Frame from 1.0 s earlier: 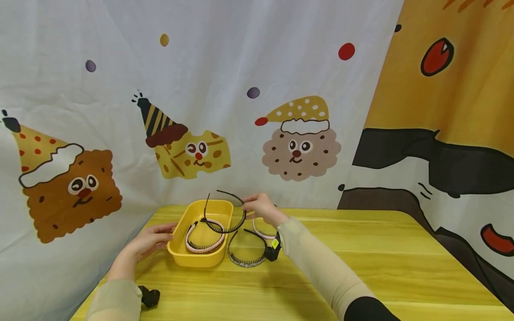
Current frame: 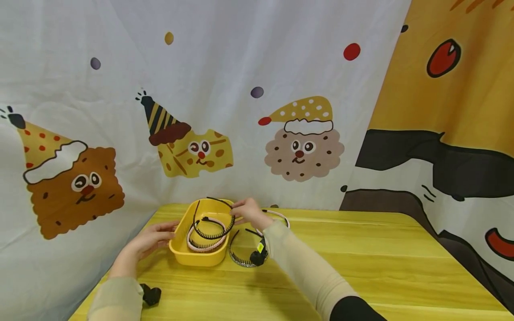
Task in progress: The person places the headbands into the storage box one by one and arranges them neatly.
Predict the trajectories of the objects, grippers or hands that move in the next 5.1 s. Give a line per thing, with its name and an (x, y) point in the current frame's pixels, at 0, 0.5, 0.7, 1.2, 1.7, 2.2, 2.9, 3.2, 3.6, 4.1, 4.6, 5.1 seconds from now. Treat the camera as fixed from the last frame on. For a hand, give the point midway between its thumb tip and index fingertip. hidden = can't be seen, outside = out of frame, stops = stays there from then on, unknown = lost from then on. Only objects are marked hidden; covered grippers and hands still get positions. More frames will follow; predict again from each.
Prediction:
black toothed headband: (214, 219) (209, 223) (208, 225) (207, 229) (207, 230) stops
right hand: (231, 211) (225, 215) (223, 216) (220, 218) (221, 219) (223, 221) (240, 212) (256, 206) (275, 203) (286, 209) (289, 216) (287, 220)

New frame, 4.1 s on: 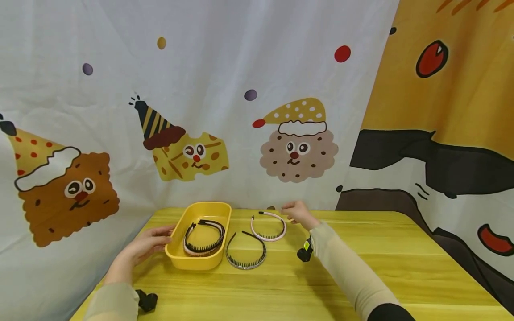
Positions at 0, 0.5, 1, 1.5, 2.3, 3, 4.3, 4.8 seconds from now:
pink toothed headband: (268, 226) (268, 226) (268, 226) (270, 226) (278, 229) (279, 234) (285, 230) (285, 233)
right hand: (282, 211) (285, 217) (284, 221) (283, 227) (291, 225) (295, 229) (301, 223) (301, 224)

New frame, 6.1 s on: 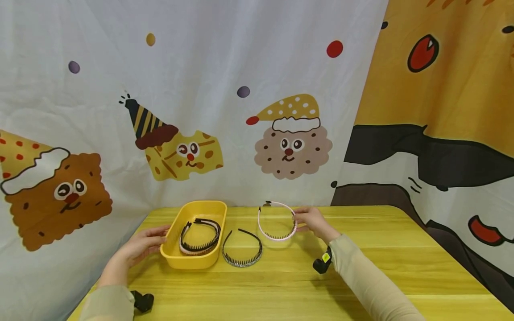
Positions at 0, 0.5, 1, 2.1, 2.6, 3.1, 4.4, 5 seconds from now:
pink toothed headband: (277, 222) (274, 221) (273, 220) (262, 216) (260, 215) (254, 216) (242, 215) (233, 216)
right hand: (294, 215) (291, 214) (290, 213) (279, 210) (276, 209) (271, 209) (259, 209) (249, 208)

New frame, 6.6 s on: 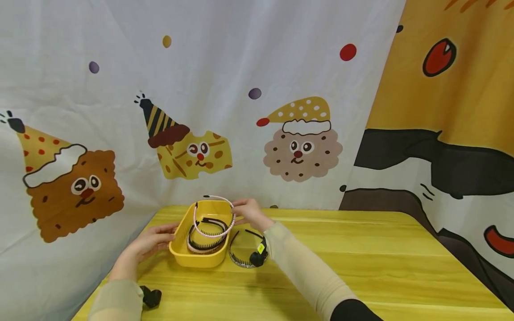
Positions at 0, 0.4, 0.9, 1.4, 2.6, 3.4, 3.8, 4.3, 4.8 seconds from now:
pink toothed headband: (214, 217) (210, 220) (209, 222) (207, 224) (208, 233) stops
right hand: (231, 208) (227, 211) (224, 212) (222, 215) (229, 214) (250, 218) (261, 224) (270, 233) (272, 237)

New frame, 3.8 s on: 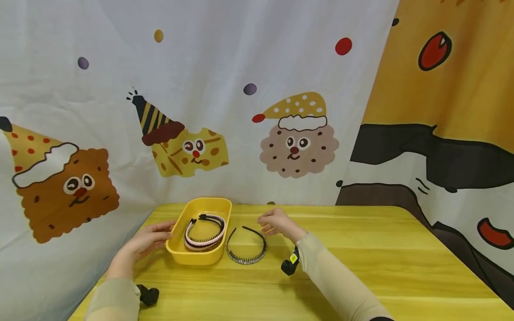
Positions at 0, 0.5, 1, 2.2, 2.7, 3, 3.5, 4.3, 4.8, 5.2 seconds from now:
grey patterned toothed headband: (246, 245) (246, 245) (246, 245) (246, 246) (247, 248) (250, 252) (256, 250) (260, 252) stops
right hand: (258, 221) (267, 230) (269, 234) (262, 244) (264, 247) (266, 245) (271, 239) (273, 238) stops

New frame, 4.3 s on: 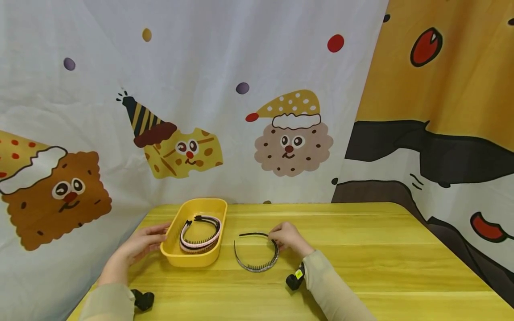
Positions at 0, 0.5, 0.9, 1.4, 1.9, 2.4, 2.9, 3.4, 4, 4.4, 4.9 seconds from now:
grey patterned toothed headband: (256, 252) (256, 251) (259, 250) (261, 249) (265, 243) (266, 237) (266, 235) (266, 233) (266, 230) (266, 229) (264, 226)
right hand: (270, 238) (270, 238) (273, 236) (276, 237) (281, 233) (283, 226) (282, 225) (283, 224) (282, 220) stops

